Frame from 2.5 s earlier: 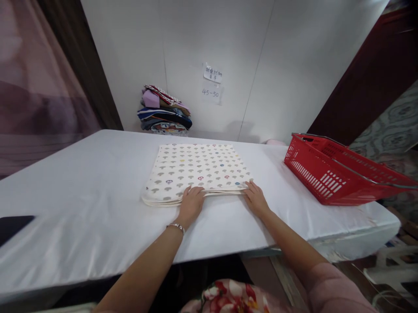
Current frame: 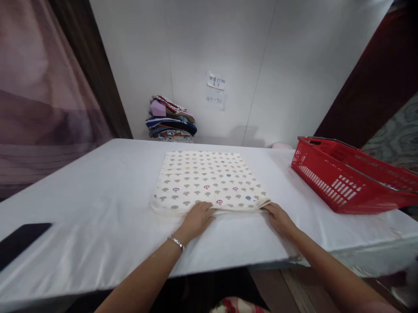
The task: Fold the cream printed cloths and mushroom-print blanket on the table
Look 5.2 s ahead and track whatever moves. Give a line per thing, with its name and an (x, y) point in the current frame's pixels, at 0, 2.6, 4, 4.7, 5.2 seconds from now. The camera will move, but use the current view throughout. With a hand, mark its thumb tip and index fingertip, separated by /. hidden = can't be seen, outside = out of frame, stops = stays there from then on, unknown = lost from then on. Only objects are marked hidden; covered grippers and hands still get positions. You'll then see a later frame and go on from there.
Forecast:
cream mushroom-print blanket: (206, 179) (208, 169) (211, 177) stops
right hand: (271, 215)/(260, 207) (260, 107)/(262, 104) (269, 195)/(269, 191) (271, 206)/(266, 203) (243, 208)/(238, 208)

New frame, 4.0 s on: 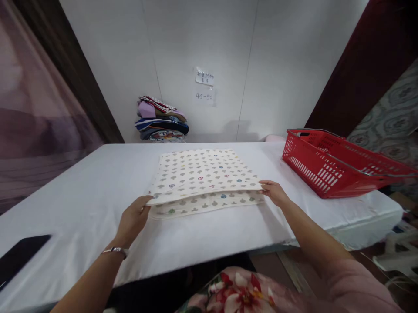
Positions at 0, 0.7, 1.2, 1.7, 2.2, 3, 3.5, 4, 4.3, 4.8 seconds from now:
left hand: (148, 207)/(154, 201) (153, 216)/(158, 212) (188, 209)/(193, 206) (209, 206)/(210, 209) (210, 206)/(210, 209) (207, 212)/(213, 205) (202, 211)/(209, 205) (199, 208)/(206, 202) (203, 209)/(208, 206) (211, 206)/(213, 208)
right hand: (259, 188)/(259, 185) (262, 198)/(257, 196) (236, 203)/(231, 203) (234, 203)/(229, 201) (230, 207)/(224, 203) (229, 207)/(224, 204) (234, 206)/(224, 202) (227, 205)/(221, 201) (219, 203)/(215, 199) (220, 202)/(217, 198)

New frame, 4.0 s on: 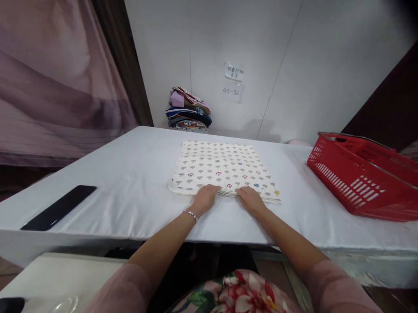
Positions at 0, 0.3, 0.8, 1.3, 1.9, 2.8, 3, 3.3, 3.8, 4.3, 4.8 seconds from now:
left hand: (213, 193)/(221, 189) (217, 193)/(222, 192) (225, 193)/(226, 196) (224, 196)/(226, 196) (214, 197)/(220, 195) (201, 196)/(204, 196) (198, 196)/(201, 195) (169, 191)/(174, 189) (171, 192)/(170, 197) (170, 189)/(171, 189) (179, 187)/(180, 191)
right hand: (241, 196)/(235, 191) (233, 192)/(229, 187) (233, 191)/(231, 187) (234, 197)/(229, 193) (238, 197)/(231, 193) (222, 199)/(215, 196) (213, 199)/(207, 196) (214, 199)/(207, 195) (208, 199)/(200, 195) (188, 193)/(182, 187) (184, 191)/(181, 191)

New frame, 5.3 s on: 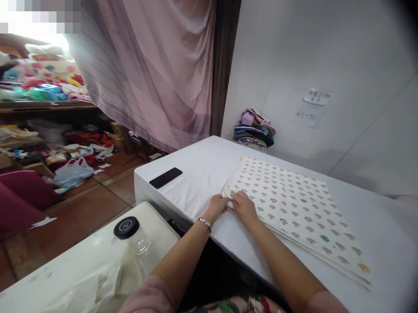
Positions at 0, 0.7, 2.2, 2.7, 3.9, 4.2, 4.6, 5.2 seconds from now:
cream mushroom-print blanket: (290, 199) (288, 200) (272, 191) stops
left hand: (228, 201)/(227, 201) (228, 198)/(228, 202) (230, 195)/(224, 189) (230, 195)/(224, 190) (278, 222)/(275, 225) (293, 235)/(289, 238) (294, 234)/(286, 236) (292, 231)/(292, 236)
right hand: (236, 200)/(230, 196) (232, 207)/(226, 205) (362, 267)/(368, 275) (358, 270)/(370, 284) (345, 265)/(338, 263) (347, 266)/(335, 261) (348, 267)/(341, 266) (348, 265)/(340, 264)

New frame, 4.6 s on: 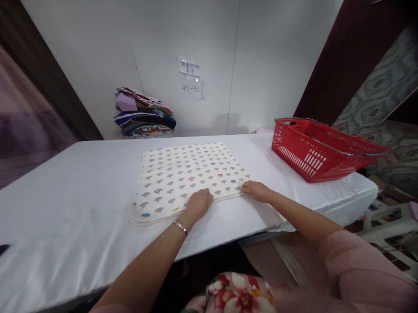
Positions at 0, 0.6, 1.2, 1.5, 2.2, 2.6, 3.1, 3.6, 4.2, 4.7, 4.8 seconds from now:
cream mushroom-print blanket: (187, 176) (187, 176) (188, 177) (187, 177) (187, 177) (187, 177) (189, 177) (199, 177) (201, 179) stops
left hand: (212, 199)/(209, 205) (211, 198)/(213, 200) (210, 202)/(213, 203) (211, 203)/(213, 204) (209, 203)/(214, 203) (205, 204)/(213, 199) (210, 205)/(214, 205) (214, 207)/(215, 205) (187, 214)/(190, 213) (154, 224)/(160, 220) (152, 225)/(160, 220)
right hand: (245, 192)/(243, 194) (245, 191)/(243, 193) (248, 194)/(243, 194) (248, 195)/(244, 195) (251, 194)/(245, 192) (254, 192)/(246, 190) (256, 192)/(251, 193) (229, 205)/(221, 201) (225, 205)/(219, 202) (212, 206)/(202, 206) (205, 209)/(194, 209)

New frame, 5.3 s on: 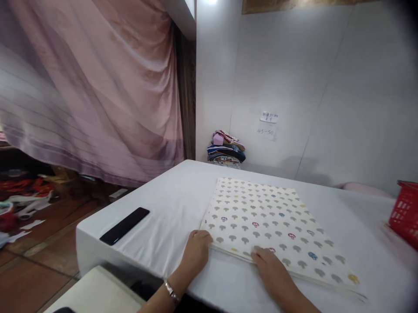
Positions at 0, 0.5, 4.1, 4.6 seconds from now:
cream mushroom-print blanket: (268, 222) (257, 217) (252, 219) (252, 219)
left hand: (203, 244)/(214, 243) (228, 240)/(227, 227) unknown
right hand: (262, 264)/(248, 255) (266, 270)/(253, 259) (280, 191)/(283, 189) (309, 231)/(311, 225)

